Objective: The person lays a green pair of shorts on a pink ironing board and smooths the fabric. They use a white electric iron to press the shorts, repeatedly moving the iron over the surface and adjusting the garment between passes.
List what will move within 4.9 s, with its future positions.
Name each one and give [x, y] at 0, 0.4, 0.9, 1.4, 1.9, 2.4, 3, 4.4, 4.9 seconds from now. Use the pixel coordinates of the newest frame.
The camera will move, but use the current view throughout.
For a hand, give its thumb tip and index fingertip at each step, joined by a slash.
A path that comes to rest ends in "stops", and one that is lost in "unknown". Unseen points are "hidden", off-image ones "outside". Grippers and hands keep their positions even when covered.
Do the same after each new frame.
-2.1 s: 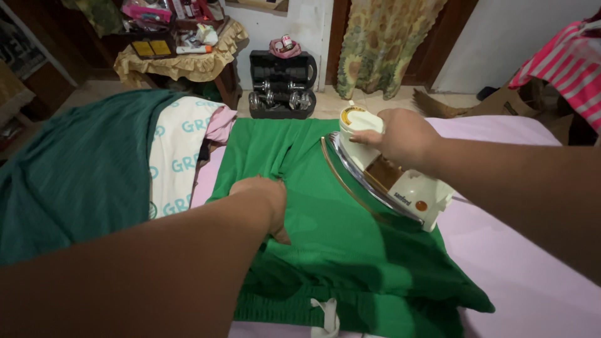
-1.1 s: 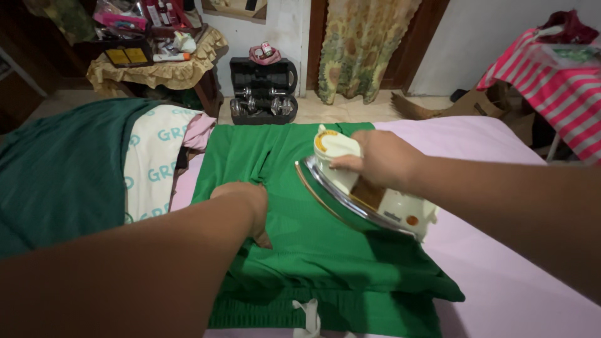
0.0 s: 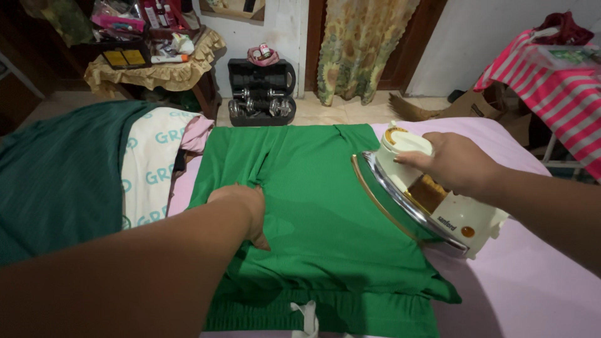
white electric iron: [427, 194] [420, 187] [393, 192] [378, 189] [357, 186] [352, 197] [396, 191] [415, 167] [459, 177]
left hand: [267, 255]/[256, 187] [267, 253]/[255, 190] [267, 255]/[254, 193] [268, 257]/[258, 193] [270, 255]/[258, 200] [265, 257]/[254, 217] [267, 255]/[254, 216] [261, 254]/[253, 201] [263, 255]/[253, 193]
right hand: [399, 158]/[420, 162] [392, 146]/[422, 152] [362, 170]/[379, 158] [347, 166]/[359, 159] [324, 159]/[349, 152] [317, 185]/[331, 172] [362, 151]/[398, 146] [389, 129]/[423, 140] [433, 136]/[472, 151]

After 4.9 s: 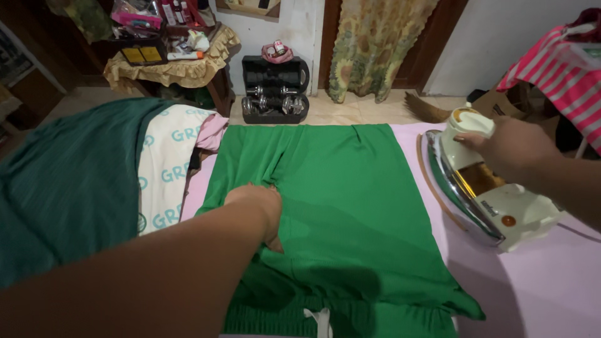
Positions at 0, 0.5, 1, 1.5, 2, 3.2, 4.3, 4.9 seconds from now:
white electric iron: [484, 182] [497, 176] stops
left hand: [277, 256]/[268, 193] [296, 192]/[288, 171] [296, 186]/[278, 171] [291, 171]/[275, 172] [276, 254]/[255, 236] [297, 209]/[288, 192] [317, 197]/[297, 147] [310, 230]/[298, 183]
right hand: [456, 139]/[497, 155] [415, 174]/[425, 161] [395, 195]/[415, 208] [419, 212]/[427, 213] [451, 306]/[446, 305] [405, 204]/[407, 201] [382, 186]/[395, 139] [413, 164]/[427, 125]

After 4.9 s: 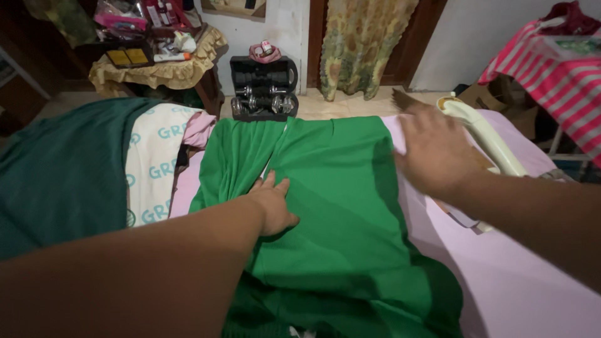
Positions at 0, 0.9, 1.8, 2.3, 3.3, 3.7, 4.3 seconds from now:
white electric iron: [474, 161] [466, 155] [363, 203] [408, 182] [359, 180] [353, 186] [353, 188]
left hand: [297, 222]/[284, 178] [297, 246]/[280, 188] [287, 251]/[265, 193] [285, 257]/[262, 196] [285, 256]/[266, 191] [284, 256]/[266, 189] [285, 256]/[267, 213]
right hand: [393, 154]/[404, 116] [460, 115]/[473, 122] [325, 196]/[353, 179] [375, 149]/[415, 159] [323, 161]/[354, 155] [316, 175]/[334, 160] [317, 174]/[337, 165]

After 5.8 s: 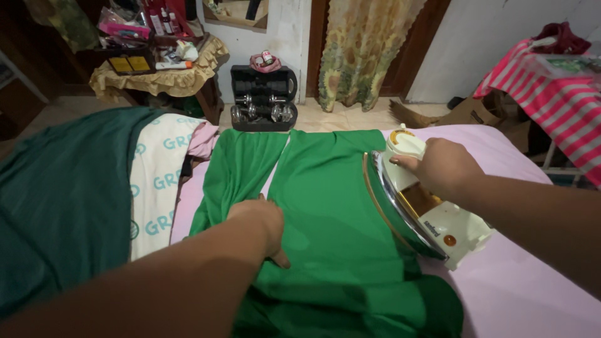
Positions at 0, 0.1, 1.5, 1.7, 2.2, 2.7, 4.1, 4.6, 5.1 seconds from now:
white electric iron: [423, 200] [419, 196] [368, 213] [361, 207] [354, 209] [358, 202] [475, 181] stops
green shorts: [312, 241] [312, 241] [312, 241] [312, 241] [312, 241] [312, 241] [312, 241] [313, 235] [320, 232]
left hand: [286, 272]/[267, 215] [287, 272]/[268, 217] [287, 270]/[268, 224] [286, 271]/[270, 221] [283, 271]/[268, 226] [285, 268]/[267, 224] [295, 193]/[281, 180] [297, 187]/[290, 190] [281, 155]/[280, 167]
right hand: [391, 161]/[431, 178] [389, 159]/[429, 179] [334, 203]/[339, 188] [325, 191]/[344, 176] [318, 198]/[327, 189] [322, 178]/[350, 165] [403, 161]/[405, 149] [384, 209]/[393, 217] [385, 175]/[385, 188]

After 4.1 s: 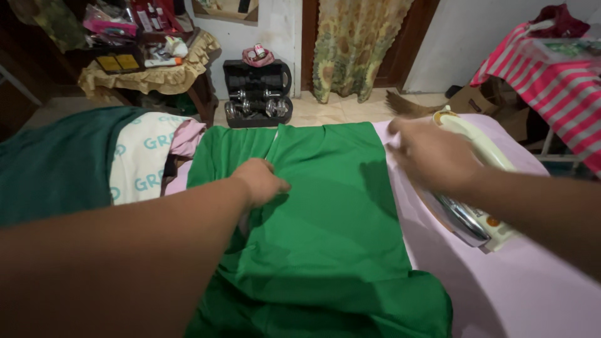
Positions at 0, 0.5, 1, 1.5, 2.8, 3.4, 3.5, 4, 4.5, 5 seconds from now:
white electric iron: [465, 180] [465, 180] [465, 180] [465, 180] [465, 180] [465, 180] [465, 180] [465, 180] [468, 189] [404, 191]
left hand: [285, 189]/[271, 175] [288, 182]/[281, 186] [269, 150]/[270, 162] [291, 250]/[281, 255] [312, 181]/[302, 172] [300, 199]/[289, 154] [306, 212]/[303, 169] [292, 236]/[284, 181] [291, 242]/[277, 186] [280, 242]/[250, 185]
right hand: [395, 152]/[397, 139] [377, 202]/[387, 209] [377, 167]/[377, 180] [408, 272]/[408, 264] [367, 182]/[373, 159] [356, 192]/[370, 150] [350, 209]/[354, 163] [431, 138]/[460, 100] [436, 148]/[471, 164] [368, 170]/[381, 158]

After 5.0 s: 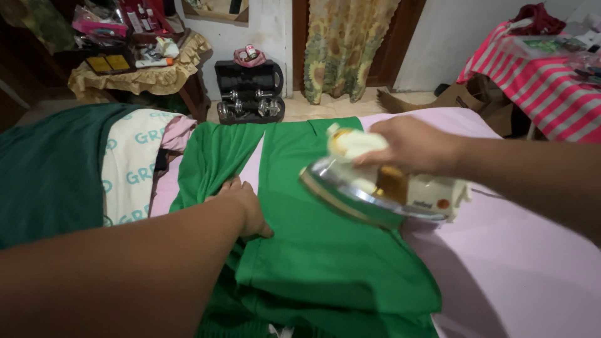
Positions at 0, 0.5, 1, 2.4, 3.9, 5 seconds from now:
white electric iron: [387, 182] [349, 180] [353, 181] [360, 184] [394, 181] [374, 179]
left hand: [272, 236]/[242, 182] [272, 242]/[245, 209] [272, 241]/[247, 207] [274, 243]/[248, 215] [274, 244]/[249, 221] [258, 215]/[272, 214]
right hand: [355, 164]/[368, 154] [315, 166]/[343, 150] [320, 180]/[324, 164] [322, 158]/[355, 148] [363, 145]/[394, 141] [342, 168]/[362, 142]

